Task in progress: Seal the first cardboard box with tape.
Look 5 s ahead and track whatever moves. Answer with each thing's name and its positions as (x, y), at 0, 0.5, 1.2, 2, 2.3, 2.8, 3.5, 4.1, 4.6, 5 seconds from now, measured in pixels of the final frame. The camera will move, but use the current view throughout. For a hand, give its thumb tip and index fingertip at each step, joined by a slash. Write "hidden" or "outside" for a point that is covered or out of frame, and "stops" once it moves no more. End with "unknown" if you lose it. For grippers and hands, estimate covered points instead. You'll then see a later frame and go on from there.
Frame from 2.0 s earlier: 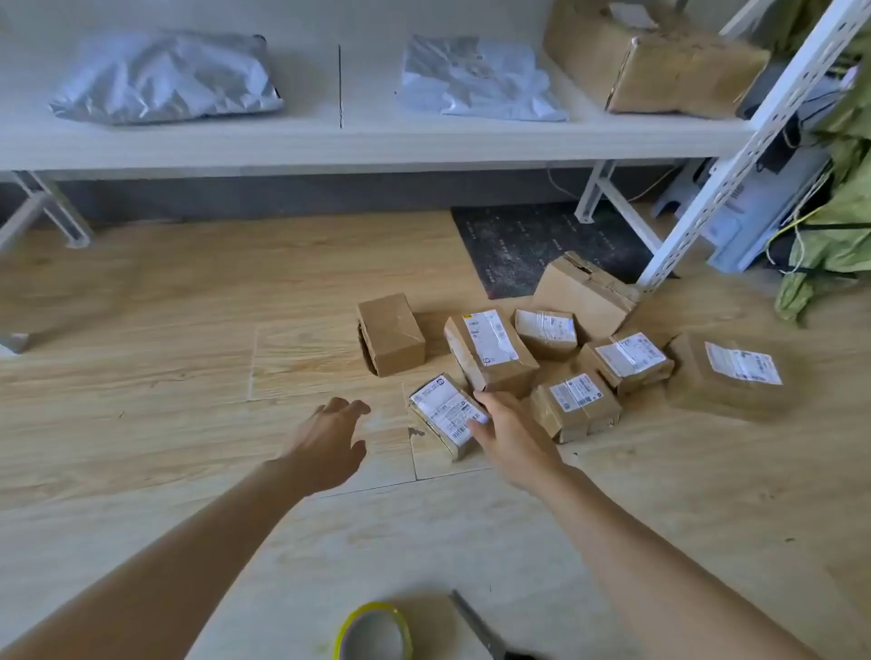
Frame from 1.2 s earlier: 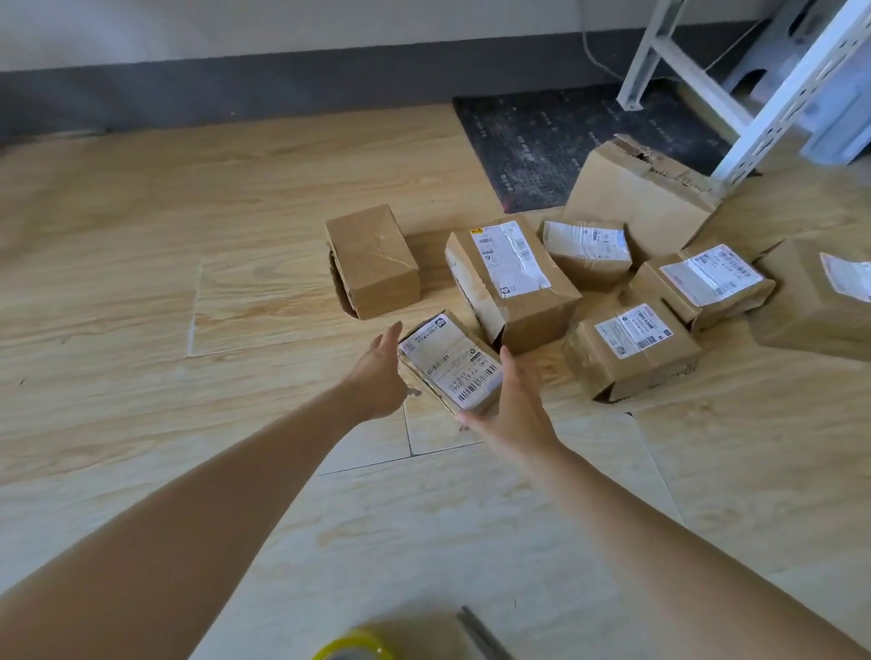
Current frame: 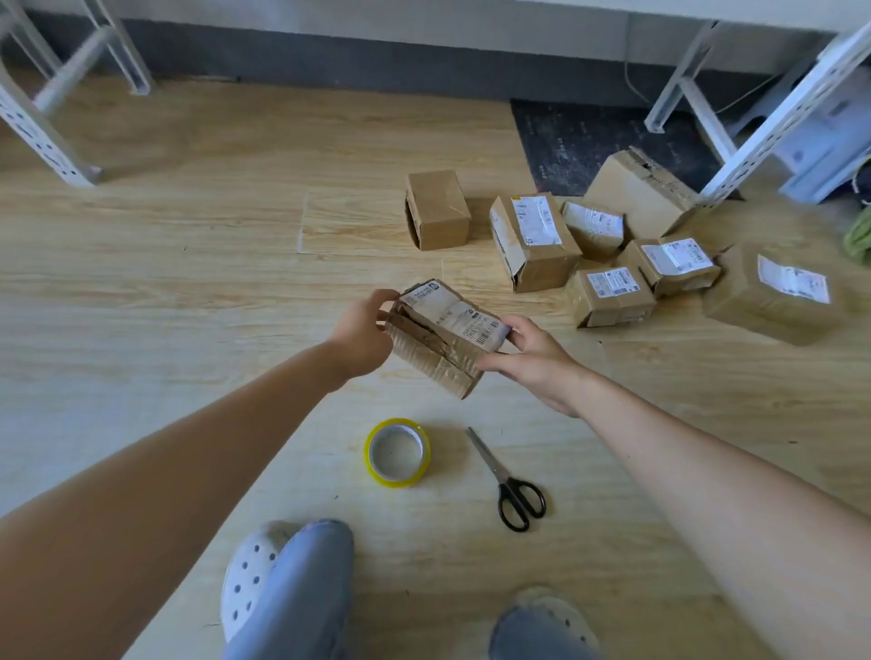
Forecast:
small cardboard box: (444, 336) (429, 364) (426, 381) (410, 379) stops
yellow tape roll: (397, 452) (397, 452) (397, 452) (399, 457) (377, 466) (332, 442) (346, 407) (350, 376) (343, 367) (325, 358)
left hand: (374, 339)/(397, 294) (381, 363)/(390, 332) (370, 405)/(388, 373) (406, 486)/(409, 466) (378, 494)/(381, 489) (323, 473)/(329, 472) (335, 441)/(345, 429) (339, 393)/(339, 379) (356, 368)/(336, 366) (358, 354)/(314, 357)
right hand: (473, 364)/(493, 322) (467, 360)/(472, 366) (460, 377)/(462, 383) (441, 458)/(432, 441) (412, 451)/(407, 440) (364, 427)/(360, 432) (373, 393)/(374, 380) (390, 359)/(384, 363) (410, 355)/(409, 359) (449, 350)/(447, 355)

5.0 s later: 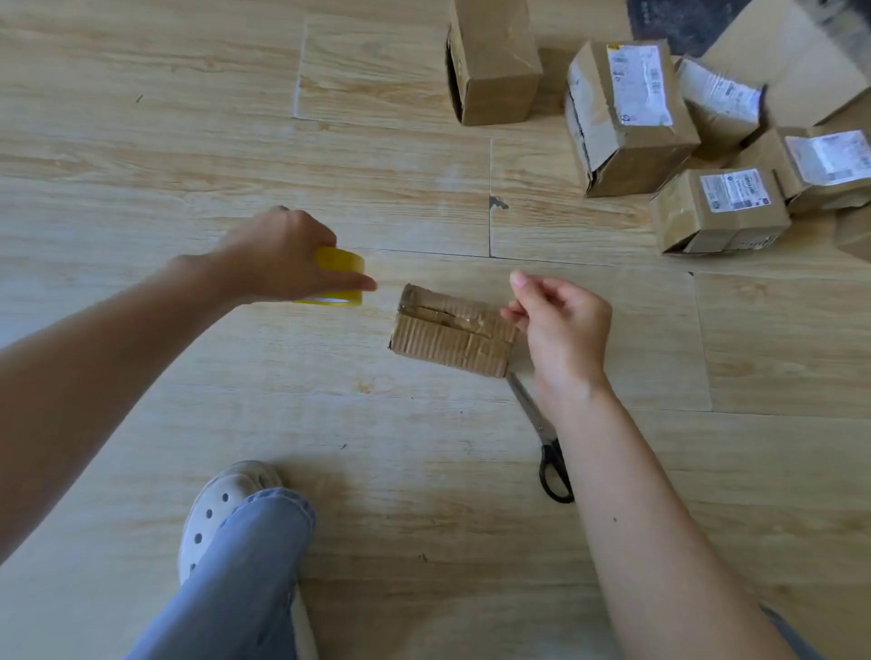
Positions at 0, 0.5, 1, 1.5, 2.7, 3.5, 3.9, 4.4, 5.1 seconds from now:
yellow tape roll: (328, 276) (349, 305) (355, 298) (341, 294) (349, 320) (342, 336) (345, 333) (354, 341) (356, 345)
left hand: (375, 277)/(312, 275) (390, 290)/(361, 297) (400, 283)/(369, 288) (385, 279)/(331, 292) (399, 297)/(402, 255) (378, 293)/(395, 278) (382, 287)/(392, 279) (384, 294)/(390, 287) (390, 295)/(395, 294)
right hand: (508, 279)/(506, 286) (521, 316)/(524, 321) (527, 315)/(527, 320) (544, 318)/(542, 323) (561, 315)/(560, 319) (548, 289)/(549, 294) (531, 292)/(531, 299) (470, 300)/(493, 260) (453, 355)/(494, 279)

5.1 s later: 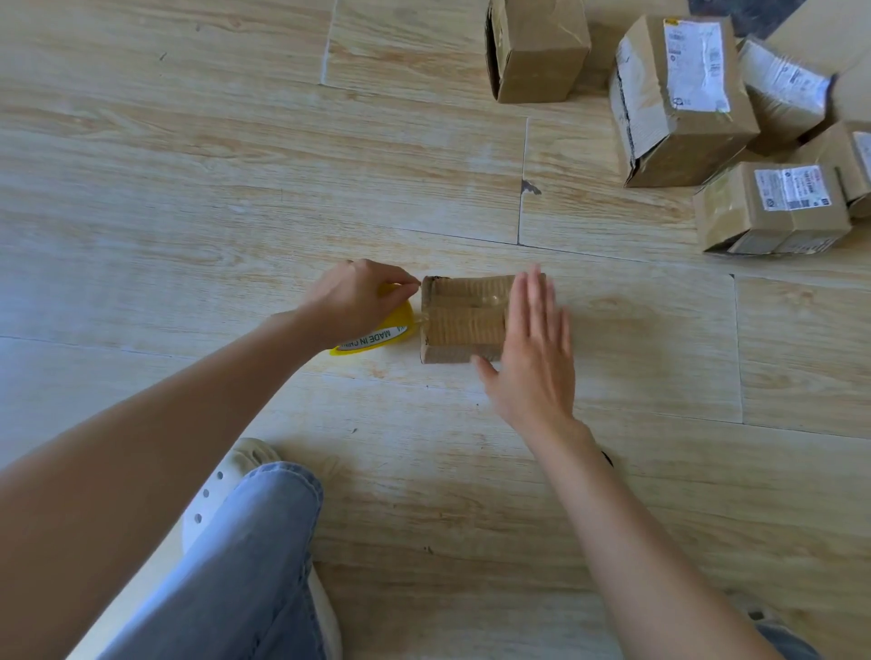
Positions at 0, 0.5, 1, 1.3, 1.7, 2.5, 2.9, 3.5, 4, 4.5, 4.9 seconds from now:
small cardboard box: (476, 318) (476, 318) (476, 318) (476, 318) (476, 318) (476, 318) (476, 318) (492, 308) (497, 326) stops
yellow tape roll: (373, 328) (369, 332) (362, 329) (360, 326) (357, 324) (336, 307) (362, 298) (353, 328) (365, 326) (336, 331) (350, 344)
black-handled scissors: (607, 459) (565, 444) (551, 475) (411, 471) (410, 389) (430, 399) (420, 421) stops
left hand: (412, 278)/(417, 277) (395, 308)/(410, 303) (393, 316)/(408, 303) (393, 317)/(408, 300) (391, 318)/(406, 299) (363, 287)/(369, 275) (425, 281)/(394, 272) (368, 310)/(391, 294) (384, 320)/(398, 268) (393, 323)/(357, 308) (399, 313)/(394, 316)
right hand: (474, 345)/(524, 268) (571, 488)/(595, 469) (531, 497)/(550, 505) (380, 498)/(398, 507) (389, 398)/(401, 443) (402, 413)/(437, 445) (425, 443)/(453, 418) (427, 298)/(451, 264) (413, 291)/(410, 298) (486, 285)/(480, 298) (492, 279)/(490, 288)

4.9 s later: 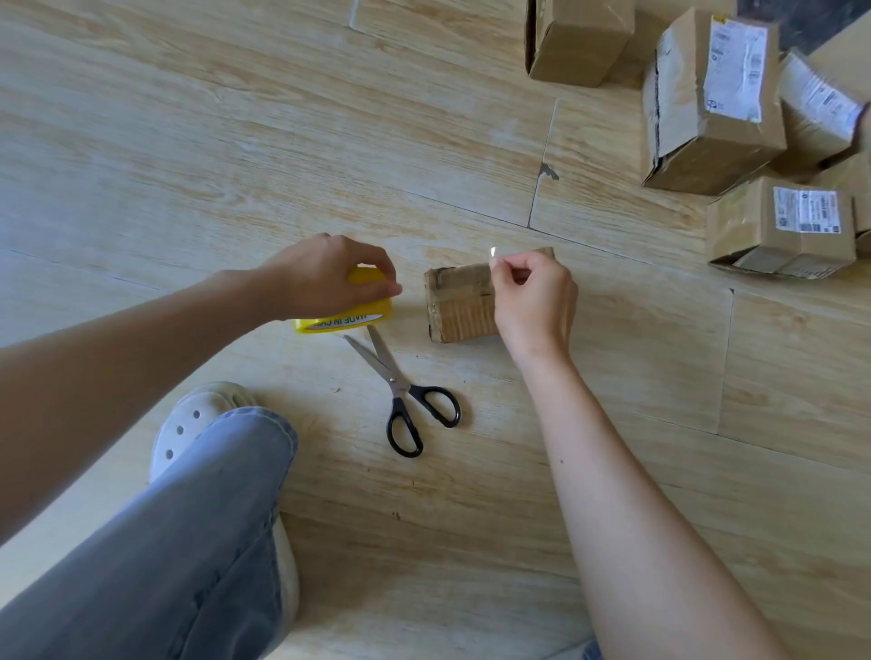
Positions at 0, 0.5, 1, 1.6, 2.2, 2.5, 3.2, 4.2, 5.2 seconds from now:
yellow tape roll: (346, 301) (348, 297) (358, 294) (357, 300) (349, 298) (351, 294) (358, 302) (331, 283) (356, 274)
black-handled scissors: (401, 389) (401, 389) (401, 389) (401, 389) (402, 389) (419, 404) (427, 348) (415, 384) (389, 406)
left hand: (400, 276)/(395, 279) (405, 255)/(393, 268) (426, 266)/(404, 272) (425, 270)/(408, 276) (403, 279)/(403, 272) (403, 276)/(404, 269) (411, 293)/(411, 280) (388, 252)/(371, 250) (412, 202)/(391, 229)
right hand: (500, 255)/(495, 264) (497, 255)/(504, 267) (456, 275)/(466, 249) (420, 310)/(440, 249) (404, 427)/(428, 396) (412, 427)/(431, 423) (401, 355)/(420, 389) (408, 411)/(432, 394) (412, 312)/(436, 269)

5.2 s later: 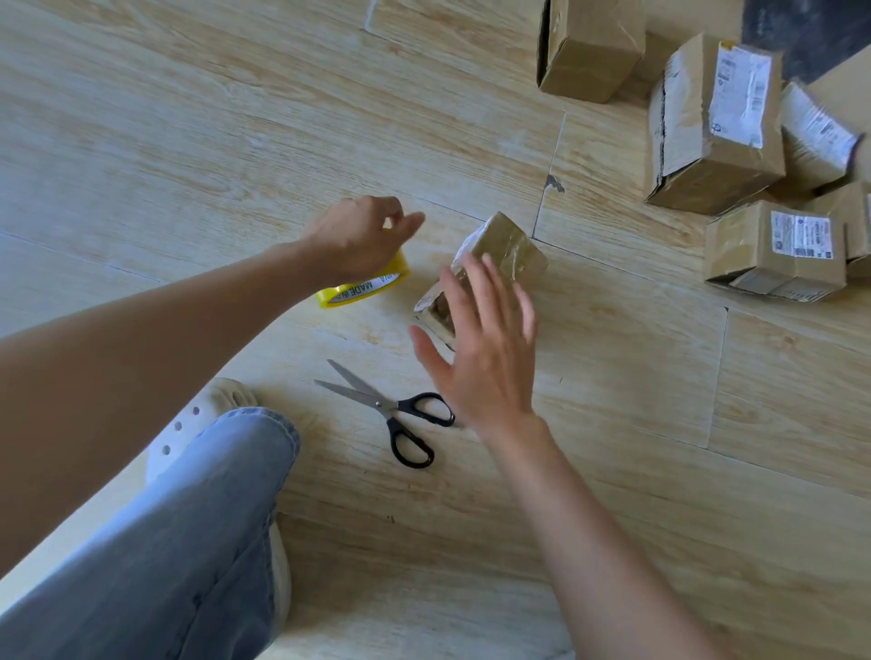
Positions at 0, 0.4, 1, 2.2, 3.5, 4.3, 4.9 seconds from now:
small cardboard box: (483, 275) (503, 273) (485, 311) (504, 340) (504, 340) (504, 340) (472, 323)
yellow tape roll: (363, 276) (339, 265) (337, 272) (379, 291) (364, 298) (371, 305) (354, 263)
left hand: (423, 209)/(399, 234) (375, 186)/(372, 215) (359, 214)/(375, 223) (398, 307)/(419, 250) (420, 298)/(360, 294) (431, 301)/(367, 297) (381, 263)/(348, 263)
right hand: (419, 318)/(444, 276) (419, 273)/(436, 264) (417, 329)/(417, 254) (435, 264)/(427, 270) (577, 335)/(571, 342) (418, 360)/(481, 250) (448, 344)/(475, 272)

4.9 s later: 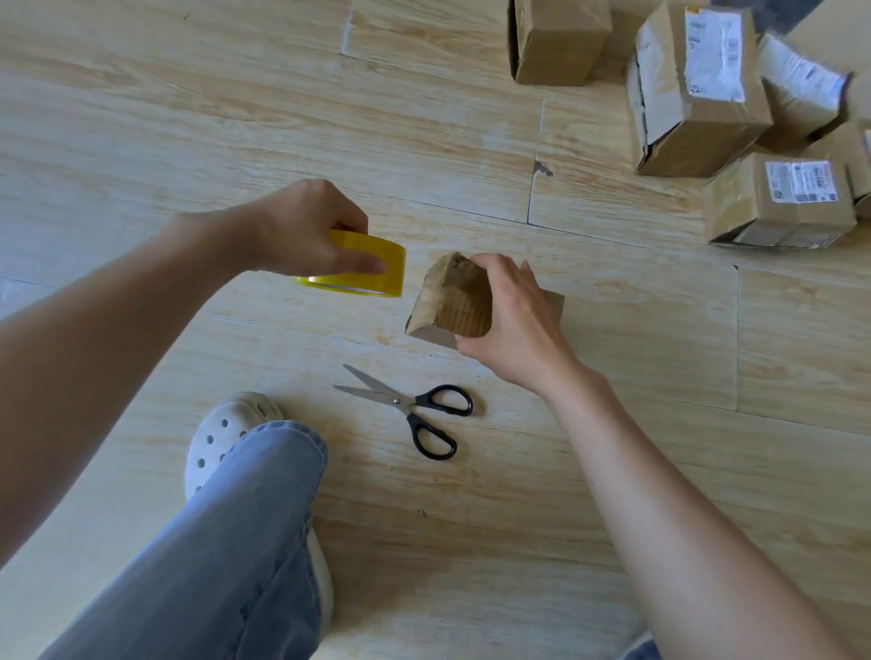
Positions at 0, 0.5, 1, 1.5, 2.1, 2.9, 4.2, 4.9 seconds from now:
small cardboard box: (472, 305) (456, 286) (448, 287) (455, 292) (493, 305) (516, 313) (471, 308) (509, 331)
yellow tape roll: (354, 264) (358, 237) (361, 235) (313, 225) (360, 258) (398, 286) (396, 272) (321, 281)
left hand: (379, 260)/(348, 265) (411, 226)/(392, 229) (398, 224)/(390, 233) (402, 234)/(351, 223) (417, 245)/(394, 253) (449, 272)/(429, 275) (430, 279)/(374, 266) (389, 288)/(327, 280)
right hand: (453, 332)/(470, 259) (448, 321)/(461, 222) (427, 298)/(466, 215) (448, 320)/(483, 243) (489, 343)/(521, 262) (507, 356)/(548, 279) (448, 330)/(485, 257) (503, 361)/(538, 281)

